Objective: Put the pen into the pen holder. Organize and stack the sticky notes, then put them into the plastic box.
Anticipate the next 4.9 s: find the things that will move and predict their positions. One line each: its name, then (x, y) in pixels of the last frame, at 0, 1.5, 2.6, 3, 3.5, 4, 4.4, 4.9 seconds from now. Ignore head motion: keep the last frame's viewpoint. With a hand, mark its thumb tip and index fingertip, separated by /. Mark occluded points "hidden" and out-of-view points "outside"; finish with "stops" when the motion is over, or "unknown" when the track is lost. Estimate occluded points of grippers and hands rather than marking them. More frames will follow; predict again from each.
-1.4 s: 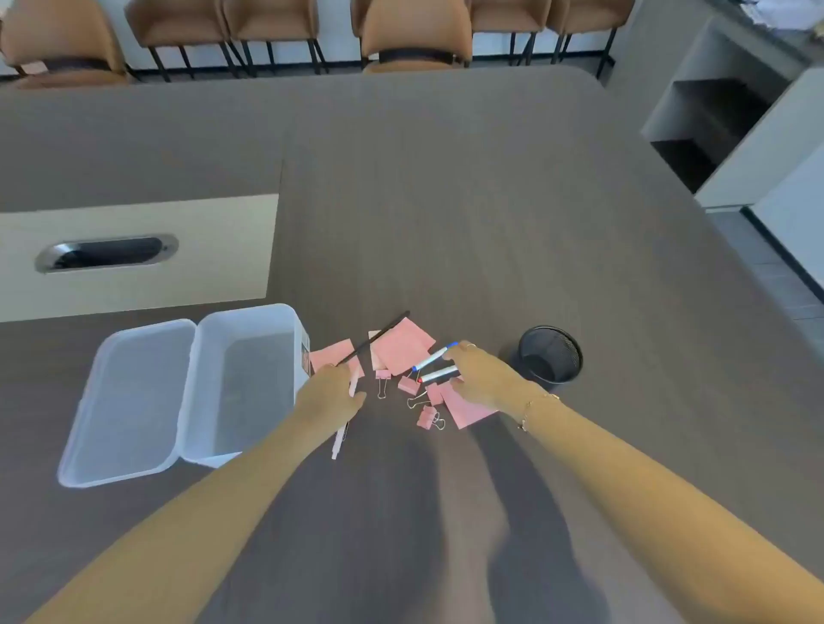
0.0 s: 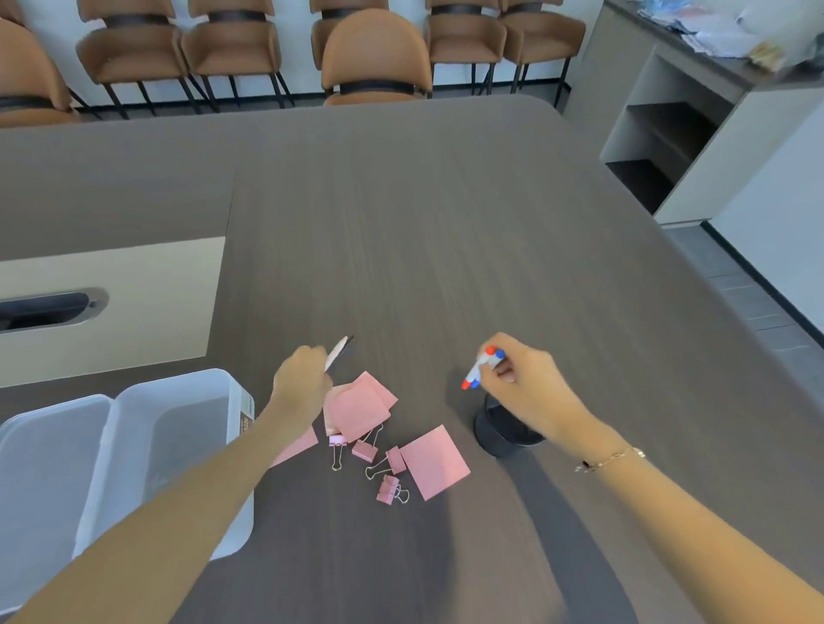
white pen: (336, 352) (483, 393) (490, 399) stops
white markers with red and blue caps: (482, 368) (511, 401) stops
pink sticky notes: (359, 407) (359, 407) (362, 397) (304, 393) (308, 419) (348, 364) (347, 385) (357, 381)
pink sticky notes: (434, 462) (434, 462) (437, 465) (438, 464) (422, 421) (389, 374) (380, 393) hidden
left hand: (316, 372)/(319, 369) (375, 376)/(384, 371) (350, 405)/(339, 380) (296, 404)/(295, 395) (291, 426)/(287, 407) (337, 369)/(338, 363) (340, 389)/(328, 385) (347, 387)/(344, 371)
right hand: (489, 369)/(483, 367) (482, 434)/(471, 429) (450, 455)/(437, 421) (451, 446)/(440, 427) (442, 410)/(439, 402) (396, 356)/(388, 354) (361, 408)/(363, 384) (374, 388)/(376, 379)

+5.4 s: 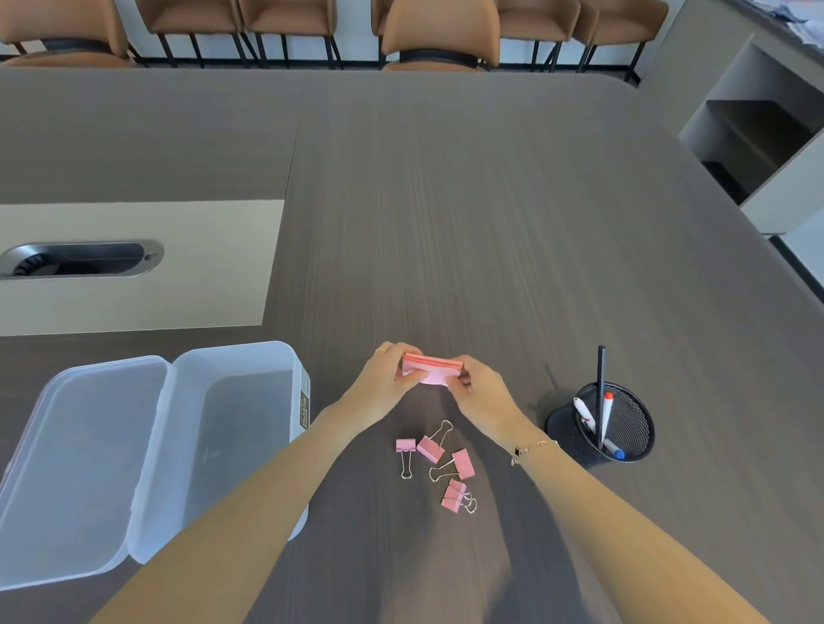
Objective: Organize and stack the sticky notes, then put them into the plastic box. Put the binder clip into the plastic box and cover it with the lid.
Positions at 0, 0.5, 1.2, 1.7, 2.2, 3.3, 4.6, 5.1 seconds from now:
pink sticky notes: (431, 368) (435, 373) (237, 392) (271, 399) (256, 408) stops
pink binder clip: (406, 449) (406, 449) (406, 449) (406, 449) (406, 449) (394, 446) (180, 519) (207, 527)
pink binder clip: (431, 446) (431, 446) (431, 446) (431, 446) (431, 446) (402, 430) (191, 469) (208, 509)
pink binder clip: (461, 464) (461, 464) (461, 464) (461, 464) (461, 465) (468, 483) (276, 382) (290, 423)
pink binder clip: (456, 497) (456, 497) (456, 497) (456, 497) (456, 497) (451, 498) (274, 408) (282, 453)
left hand: (422, 367)/(420, 353) (413, 370)/(412, 366) (220, 388)/(219, 401) (257, 389)/(256, 393) (379, 428)/(419, 398) (389, 458)/(397, 442) (194, 502)/(206, 486) (198, 495)/(224, 490)
right hand: (449, 376)/(444, 367) (454, 375)/(451, 366) (445, 390)/(429, 387) (470, 438)/(449, 440) (476, 482)/(456, 453) (461, 497)/(481, 493) (276, 397)/(283, 386) (261, 459)/(272, 438)

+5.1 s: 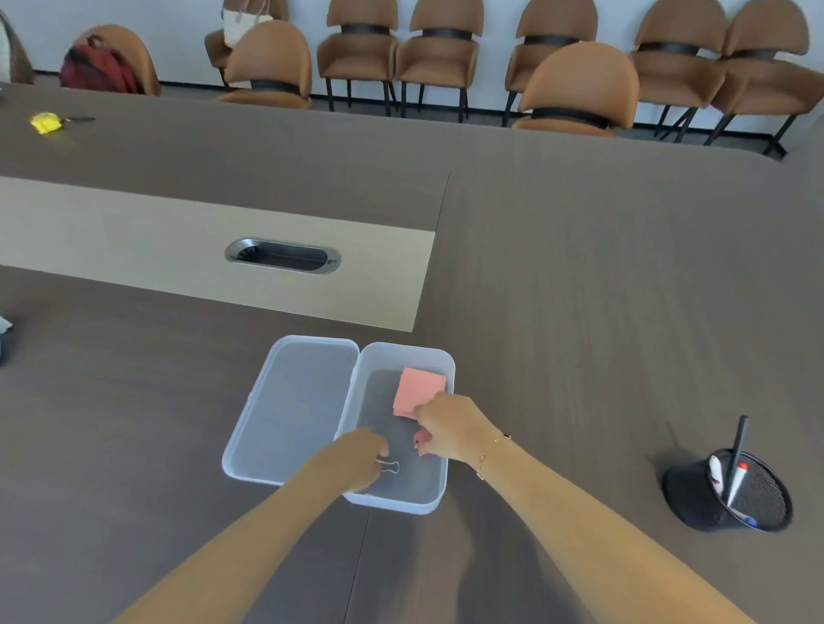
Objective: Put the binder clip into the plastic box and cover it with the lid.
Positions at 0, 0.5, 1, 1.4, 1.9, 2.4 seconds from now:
pink binder clip: (396, 476) (414, 488) (414, 488) (414, 488) hidden hidden
pink binder clip: (386, 464) (418, 465) (418, 465) (418, 465) hidden hidden
pink binder clip: (453, 415) (447, 445) (447, 445) (447, 445) hidden hidden
pink binder clip: (422, 440) (471, 448) (471, 448) (471, 448) hidden hidden
translucent plastic box lid: (292, 409) (333, 424) (372, 385) (418, 391) (459, 426) (458, 425)
left hand: (373, 453)/(384, 456) (310, 397)/(268, 392) (360, 299)/(367, 354) (421, 371)/(409, 377) (442, 440)/(428, 429) (441, 440)/(422, 427)
right hand: (422, 438)/(429, 424) (483, 433)/(478, 417) (512, 430)/(513, 403) (535, 407)/(506, 416) (503, 435)/(502, 427) (504, 437)/(501, 427)

